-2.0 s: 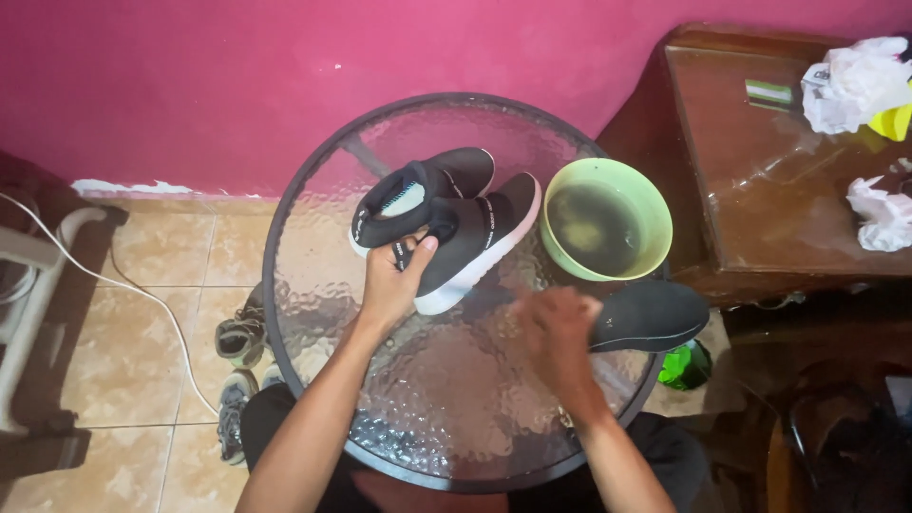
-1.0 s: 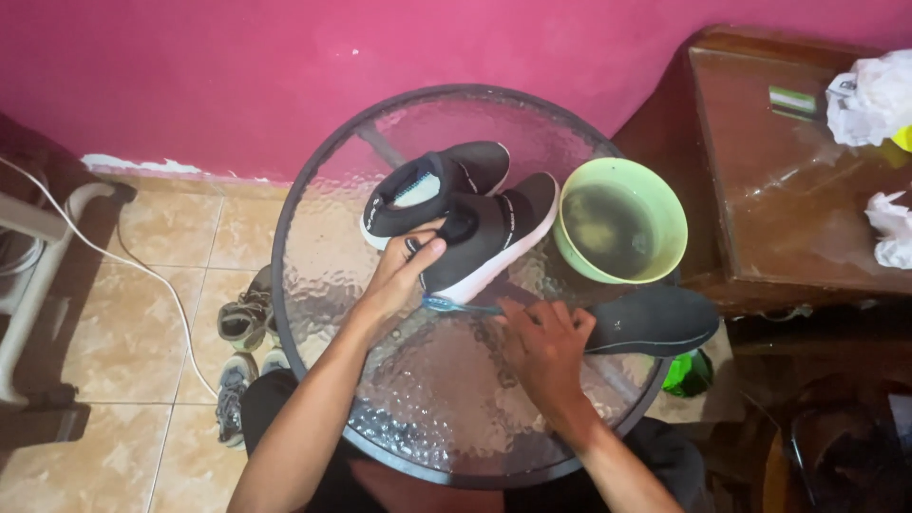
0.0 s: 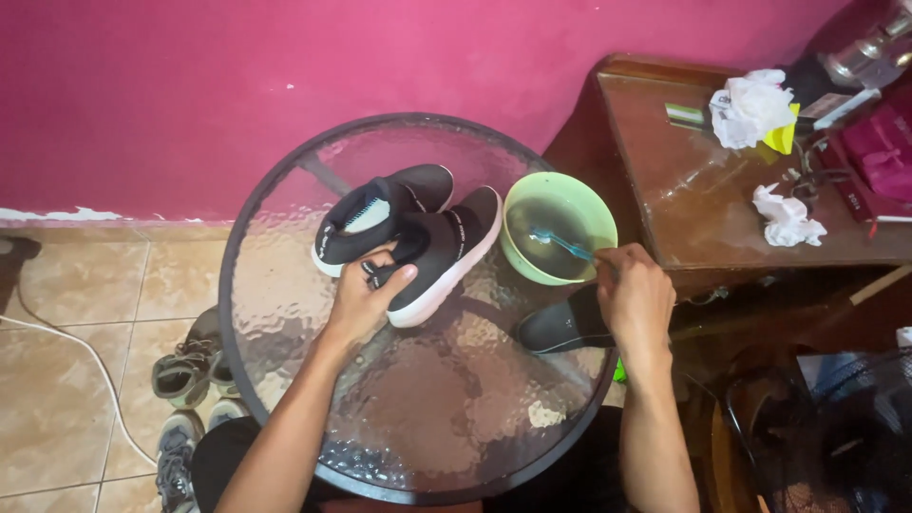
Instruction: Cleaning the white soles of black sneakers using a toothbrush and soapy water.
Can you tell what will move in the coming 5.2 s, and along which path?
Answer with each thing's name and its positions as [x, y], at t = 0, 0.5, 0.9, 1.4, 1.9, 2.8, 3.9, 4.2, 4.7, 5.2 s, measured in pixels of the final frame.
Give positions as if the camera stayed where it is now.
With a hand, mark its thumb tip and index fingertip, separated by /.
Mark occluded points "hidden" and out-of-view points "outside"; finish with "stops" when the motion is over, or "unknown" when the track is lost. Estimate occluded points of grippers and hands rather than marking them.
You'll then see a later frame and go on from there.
black sneaker with white sole: [442, 254] [430, 260] [432, 262] [420, 274] [421, 272] [426, 273] [416, 287] [399, 284] stops
blue toothbrush: [576, 251] [586, 257] [590, 262] [594, 262] [510, 287] [479, 303] [500, 301] [507, 286] [496, 308] [487, 312]
left hand: [416, 267]/[396, 285] [394, 252]/[380, 288] [388, 252]/[383, 285] [376, 248]/[367, 291] [414, 285]/[376, 294] [413, 283]/[372, 297] [393, 297]/[348, 305] [376, 289]/[334, 299] [371, 285]/[336, 294] [348, 265]/[334, 286]
right hand: [601, 265]/[597, 258] [613, 280]/[612, 269] [616, 291]/[616, 280] [611, 296]/[611, 288] [527, 306]/[528, 296] [521, 317]/[524, 323] [523, 311]/[528, 309] [524, 311]/[528, 312] [513, 317]/[518, 317] [512, 320]/[517, 314]

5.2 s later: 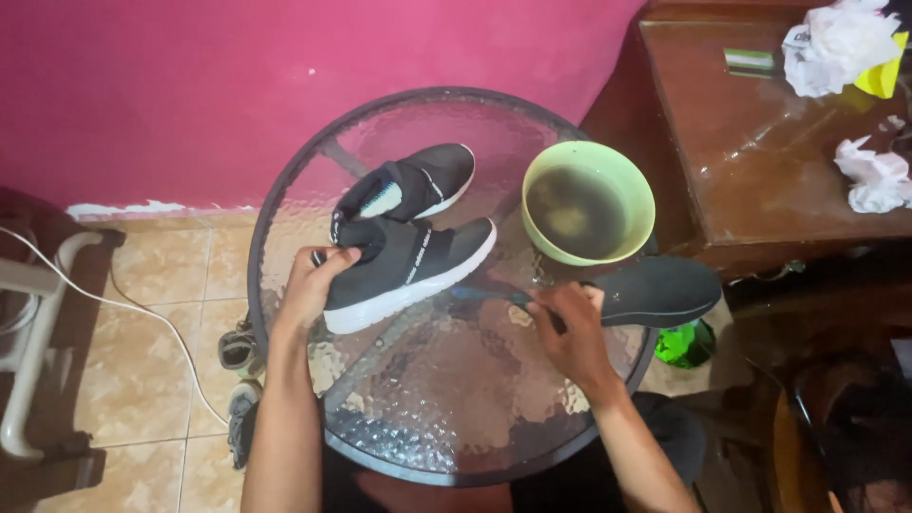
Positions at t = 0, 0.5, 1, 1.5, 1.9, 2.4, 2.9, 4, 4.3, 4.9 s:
blue toothbrush: [503, 296] [505, 291] [563, 296] [524, 343] [516, 269] [512, 260] [503, 264] [514, 279] [519, 270] [503, 285]
black insole: [644, 292] [644, 292] [643, 285] [596, 288] stops
right hand: [529, 303]/[534, 298] [537, 301]/[538, 302] [566, 331]/[586, 292] [548, 342]/[543, 304] [545, 297]/[536, 271] [528, 300]/[524, 273] [523, 302]/[517, 289] [534, 318]/[529, 292] [535, 316]/[528, 291] [524, 317]/[516, 306]

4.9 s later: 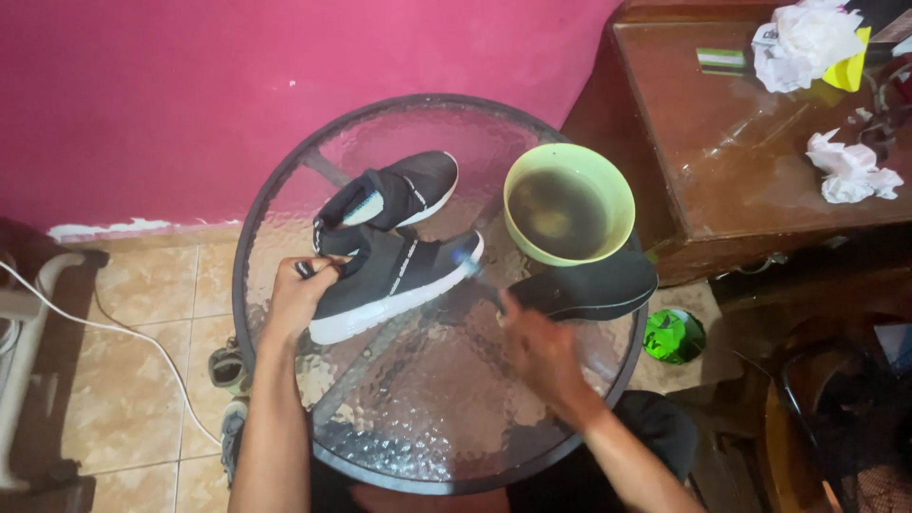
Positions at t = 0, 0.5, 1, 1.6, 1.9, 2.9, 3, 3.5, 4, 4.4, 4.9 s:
black sneaker with white sole: [392, 278] [391, 281] [416, 279] [417, 296] [408, 283] [429, 309] [431, 310] [436, 308] [437, 315] [435, 314] [426, 312]
blue toothbrush: [489, 288] [492, 273] [499, 259] [581, 230] [589, 243] [606, 251] [574, 269] [427, 353] [446, 349] [472, 303] [464, 304]
left hand: [347, 271]/[333, 291] [342, 275]/[326, 293] [390, 323]/[377, 316] [429, 390]/[413, 339] [401, 379]/[376, 322] [424, 382]/[370, 304] [425, 382]/[379, 312] [422, 376]/[387, 318] [424, 378]/[389, 320] [420, 374]/[388, 320] [402, 365]/[376, 322]
right hand: [510, 320]/[502, 309] [509, 305]/[505, 289] [513, 295]/[509, 269] [595, 245]/[594, 230] [599, 263]/[603, 253] [612, 292]/[612, 272] [552, 328]/[548, 299] [474, 374]/[458, 347] [478, 372]/[467, 350] [505, 344]/[497, 327] [498, 329]/[497, 327]

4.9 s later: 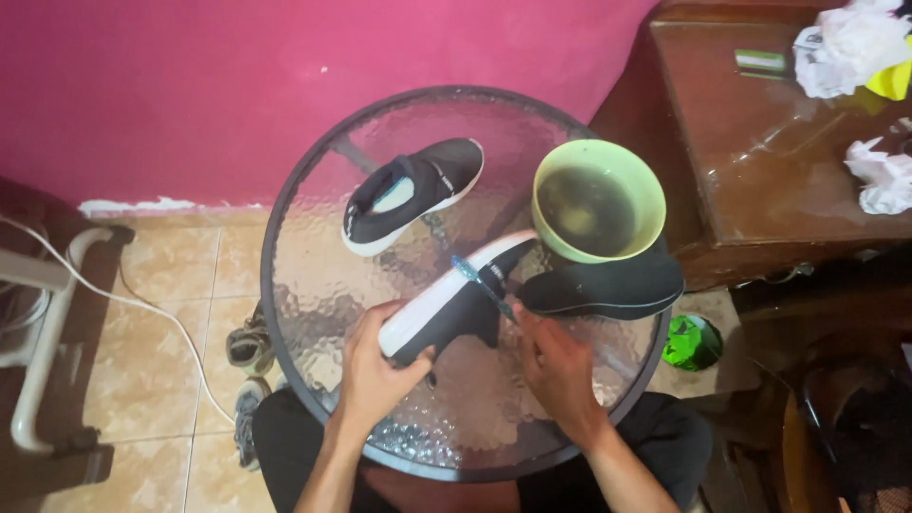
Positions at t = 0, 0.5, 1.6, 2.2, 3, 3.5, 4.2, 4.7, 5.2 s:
black sneaker with white sole: [453, 299] [427, 285] [429, 285] [427, 286] [436, 283] [447, 284] [448, 292] stops
blue toothbrush: [492, 294] [506, 251] [516, 251] [519, 255] [516, 253] [510, 242] [516, 230] [522, 239] [522, 261]
left hand: [427, 350]/[403, 307] [408, 339]/[379, 301] [403, 335]/[380, 304] [400, 333]/[377, 306] [402, 346]/[374, 298] [417, 357]/[406, 295] [408, 348]/[402, 308] [405, 346]/[399, 308] [415, 359]/[398, 304]
right hand: [525, 320]/[524, 318] [514, 296]/[513, 282] [525, 289]/[522, 270] [532, 286]/[530, 270] [525, 288]/[524, 270] [519, 276]/[515, 248] [524, 270]/[519, 253] [535, 276]/[533, 251] [533, 298]/[533, 273]

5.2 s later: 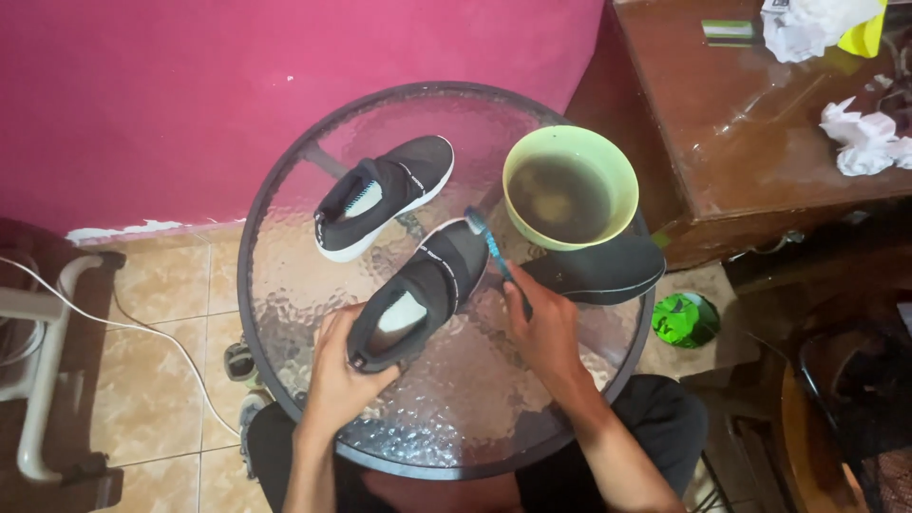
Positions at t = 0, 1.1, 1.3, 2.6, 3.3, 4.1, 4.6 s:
blue toothbrush: [496, 254] [542, 268] [585, 235] [485, 304] [483, 295] [504, 287] [503, 295]
left hand: [396, 363]/[374, 309] [387, 362]/[360, 304] [389, 358]/[355, 304] [371, 357]/[346, 299] [379, 359]/[357, 306] stops
right hand: [510, 290]/[509, 265] [558, 316]/[557, 276] [600, 265]/[601, 244] [512, 327]/[508, 306] [503, 318]/[500, 297] [510, 318]/[510, 300] [515, 328]/[515, 308]

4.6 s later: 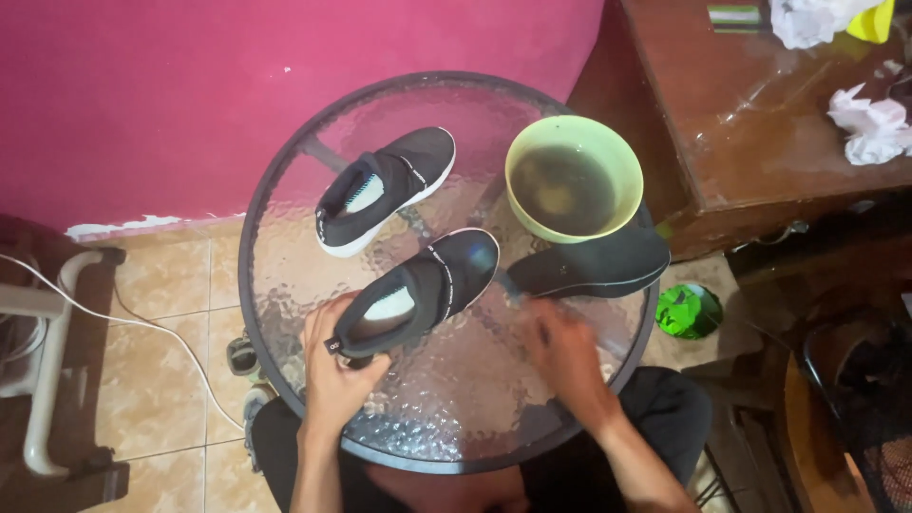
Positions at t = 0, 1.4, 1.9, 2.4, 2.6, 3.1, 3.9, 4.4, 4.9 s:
blue toothbrush: [507, 288] [514, 259] [511, 260] [508, 275] [507, 286] [509, 284] [509, 280] [514, 298] [514, 274]
right hand: [520, 321]/[520, 301] [518, 298]/[522, 285] [513, 308]/[515, 290] [517, 325]/[516, 299] [520, 322]/[519, 300] [526, 320]/[524, 297] [518, 315]/[514, 296] [534, 322]/[528, 300] [526, 316]/[519, 291]

